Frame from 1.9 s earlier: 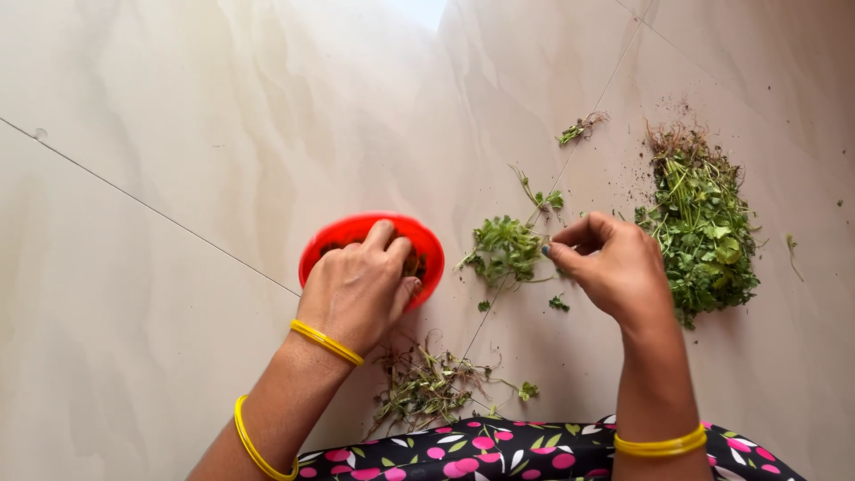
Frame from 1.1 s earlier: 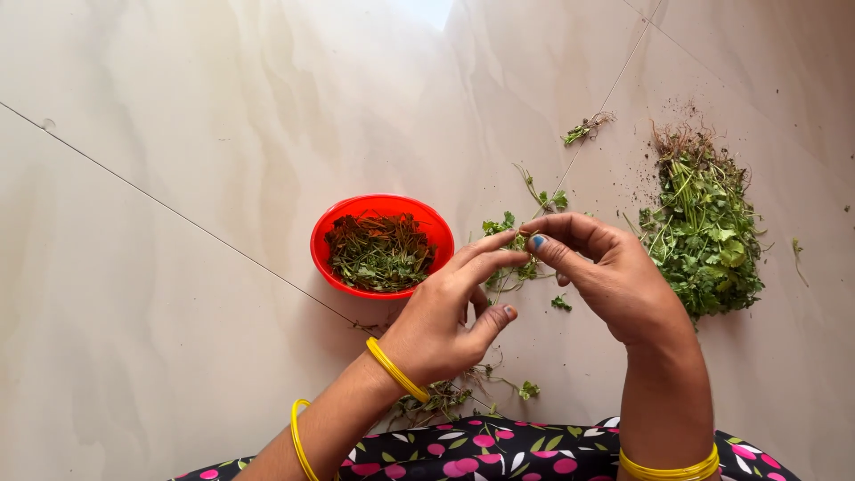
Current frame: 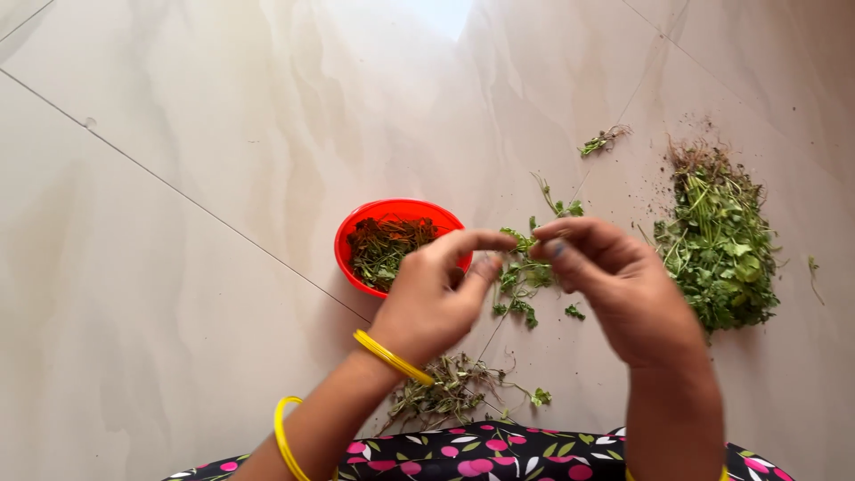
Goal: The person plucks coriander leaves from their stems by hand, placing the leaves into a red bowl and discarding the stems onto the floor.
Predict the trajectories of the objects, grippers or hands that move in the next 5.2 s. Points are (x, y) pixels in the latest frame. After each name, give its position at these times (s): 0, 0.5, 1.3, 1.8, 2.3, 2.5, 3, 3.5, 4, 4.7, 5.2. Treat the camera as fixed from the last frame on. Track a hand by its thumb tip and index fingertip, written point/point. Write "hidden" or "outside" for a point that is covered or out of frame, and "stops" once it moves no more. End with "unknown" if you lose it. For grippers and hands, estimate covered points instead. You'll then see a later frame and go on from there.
thin coriander sprig: (528, 250) (492, 257) (461, 298) (472, 270) (448, 284) (455, 295) (486, 251) (469, 280) (441, 235) (440, 244) (439, 243)
left hand: (494, 262)/(506, 247) (490, 266)/(501, 266) (465, 263)/(475, 279) (467, 231)/(480, 249) (450, 256)/(452, 277) (403, 236)/(409, 233) (485, 262)/(494, 241) (463, 302)/(473, 297) (424, 223)/(435, 232) (441, 226)/(447, 229) (429, 260)/(430, 256)
right hand: (560, 250)/(548, 235) (502, 251)/(496, 244) (506, 350)/(497, 353) (492, 280)/(483, 249) (461, 297)/(449, 288) (469, 290)/(461, 283) (504, 239)/(492, 237) (477, 269)/(467, 275) (452, 245)/(444, 220) (436, 252)/(441, 238) (446, 244)/(447, 229)

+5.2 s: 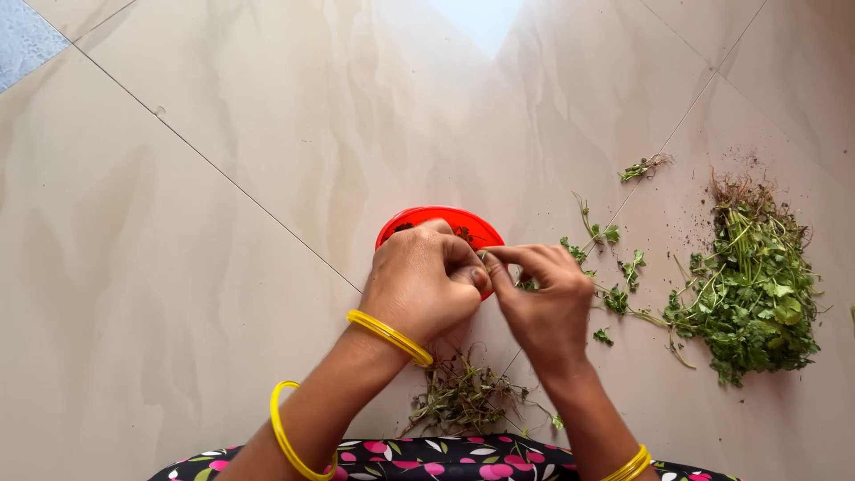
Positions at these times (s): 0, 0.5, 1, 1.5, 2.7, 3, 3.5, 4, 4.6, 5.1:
coriander sprig with root: hidden hidden (584, 282) (593, 286) (538, 277) (526, 266) (511, 253) (535, 265) (527, 263) (518, 284)
left hand: (471, 274)/(472, 270) (451, 241)/(430, 247) (472, 234)/(444, 251) (495, 250)/(482, 251) (531, 281)/(524, 274) (519, 269)/(515, 265) (505, 250)/(506, 250) (519, 262)/(528, 260) (523, 271)/(528, 278) (509, 293)/(515, 288)
right hand: (488, 259)/(490, 245) (519, 264)/(503, 239) (597, 287)/(597, 277) (590, 301)/(597, 283) (549, 290)/(552, 263) (560, 285)/(556, 250) (583, 295)/(581, 285) (556, 279)/(547, 265) (540, 264)/(536, 255) (527, 281)/(557, 285)

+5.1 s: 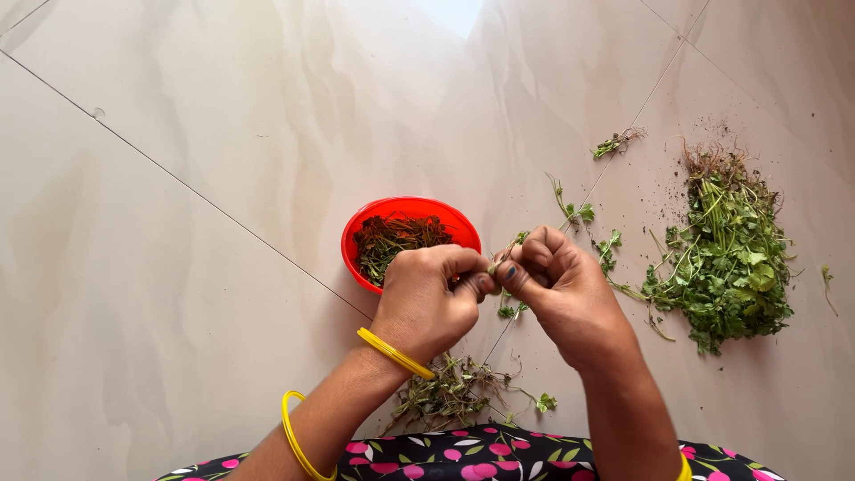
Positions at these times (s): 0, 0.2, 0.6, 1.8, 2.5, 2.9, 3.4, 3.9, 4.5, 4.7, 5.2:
coriander sprig with root: (492, 269) (496, 282) (448, 261) (452, 273) (483, 250) (496, 254) (465, 257) (454, 243) (433, 254) hidden hidden
left hand: (483, 279)/(489, 273) (476, 291)/(489, 292) (443, 218)/(456, 233) (448, 256)/(456, 268) (482, 244)/(502, 234) (494, 259)/(507, 251) (438, 246)/(450, 245) (441, 201)/(461, 214) (424, 225)/(437, 233) (397, 225)/(407, 210) (419, 218)/(406, 216)
right hand: (501, 265)/(530, 268) (505, 277)/(533, 282) (514, 337)/(520, 320) (468, 285)/(457, 278) (489, 257)/(479, 246) (526, 234)/(502, 231) (482, 257)/(469, 251) (461, 255)/(454, 232) (452, 274)/(440, 252) (496, 252)/(472, 211) (576, 252)/(576, 237)

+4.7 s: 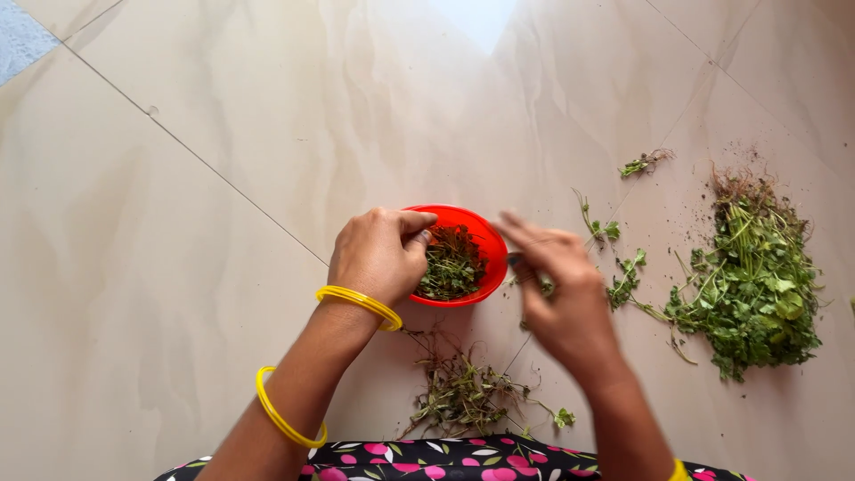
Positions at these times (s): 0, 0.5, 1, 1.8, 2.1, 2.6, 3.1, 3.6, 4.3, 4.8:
leafy coriander sprig: hidden hidden (569, 255) (569, 255) (559, 250) (570, 228) (501, 250) (493, 249) (474, 248) (481, 259)
left hand: (420, 233)/(430, 219) (442, 226)/(430, 224) (458, 223)/(442, 228) (462, 236)/(450, 242) (468, 236)/(456, 240) (504, 270)/(494, 267) (499, 266)/(498, 278) (486, 271)/(489, 275) (469, 252)/(462, 253) (473, 251)/(479, 262)
right hand: (517, 263)/(494, 221) (596, 267)/(597, 252) (538, 326)/(569, 327) (559, 282)/(563, 279) (557, 255)/(568, 250) (582, 241)/(576, 238) (519, 259)/(512, 255) (510, 258)/(504, 255) (483, 271)/(482, 258) (481, 274)/(469, 270)

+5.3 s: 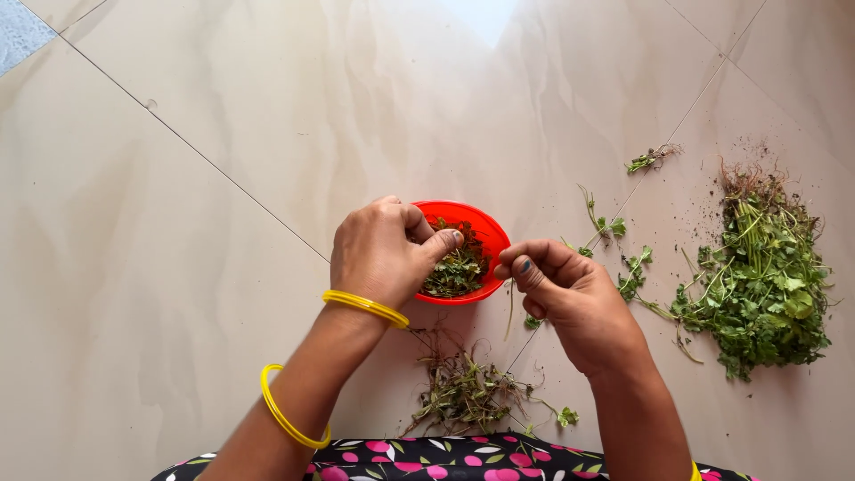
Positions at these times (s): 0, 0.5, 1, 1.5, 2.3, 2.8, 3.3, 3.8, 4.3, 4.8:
leafy coriander sprig: (510, 291) (498, 271) (486, 262) (486, 257) (476, 279) hidden hidden hidden hidden hidden
leafy coriander sprig: hidden hidden hidden hidden hidden (588, 260) (607, 272) (633, 224) (537, 237) (504, 254)
left hand: (454, 239)/(421, 244) (505, 286)/(498, 271) (476, 252)/(479, 250) (488, 229)/(492, 236) (444, 225)/(449, 220) (409, 205)/(398, 190) (394, 222)/(379, 213) (403, 216)/(382, 194) (496, 255)/(494, 251) (490, 252)/(485, 254)
right hand: (517, 260)/(504, 260) (511, 257)/(500, 259) (501, 271)/(489, 261) (486, 269)/(479, 268) (491, 279)/(482, 274) (640, 278)/(636, 263) (618, 279)/(621, 266) (644, 252)/(639, 250) (554, 266)/(547, 255) (501, 279)/(491, 268)

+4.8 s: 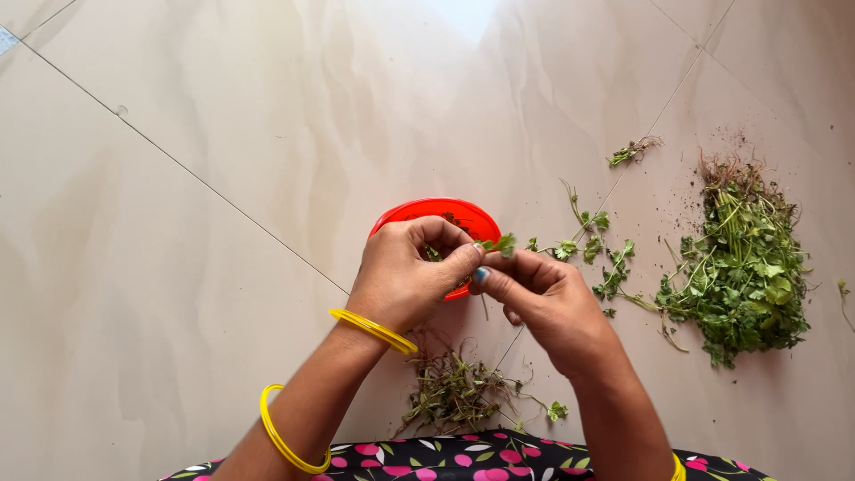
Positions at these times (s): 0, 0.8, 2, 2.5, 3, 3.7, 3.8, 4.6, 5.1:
small coriander sprig: hidden hidden (568, 244) (577, 221) (495, 253) (493, 262) (492, 263) hidden hidden
left hand: (475, 249)/(470, 252) (485, 271)/(478, 268) (432, 240)/(420, 239) (456, 241)/(451, 238) (478, 248)/(489, 251) (480, 269)/(479, 265) (478, 269)/(476, 266) (436, 249)/(419, 247) (449, 242)/(434, 234)
right hand: (487, 276)/(477, 266) (499, 250)/(494, 246) (577, 249)/(564, 236) (582, 233)/(577, 224) (510, 253)/(500, 244) (496, 253)/(495, 246) (494, 255)/(492, 248) (585, 247)/(579, 230) (520, 256)/(524, 249)

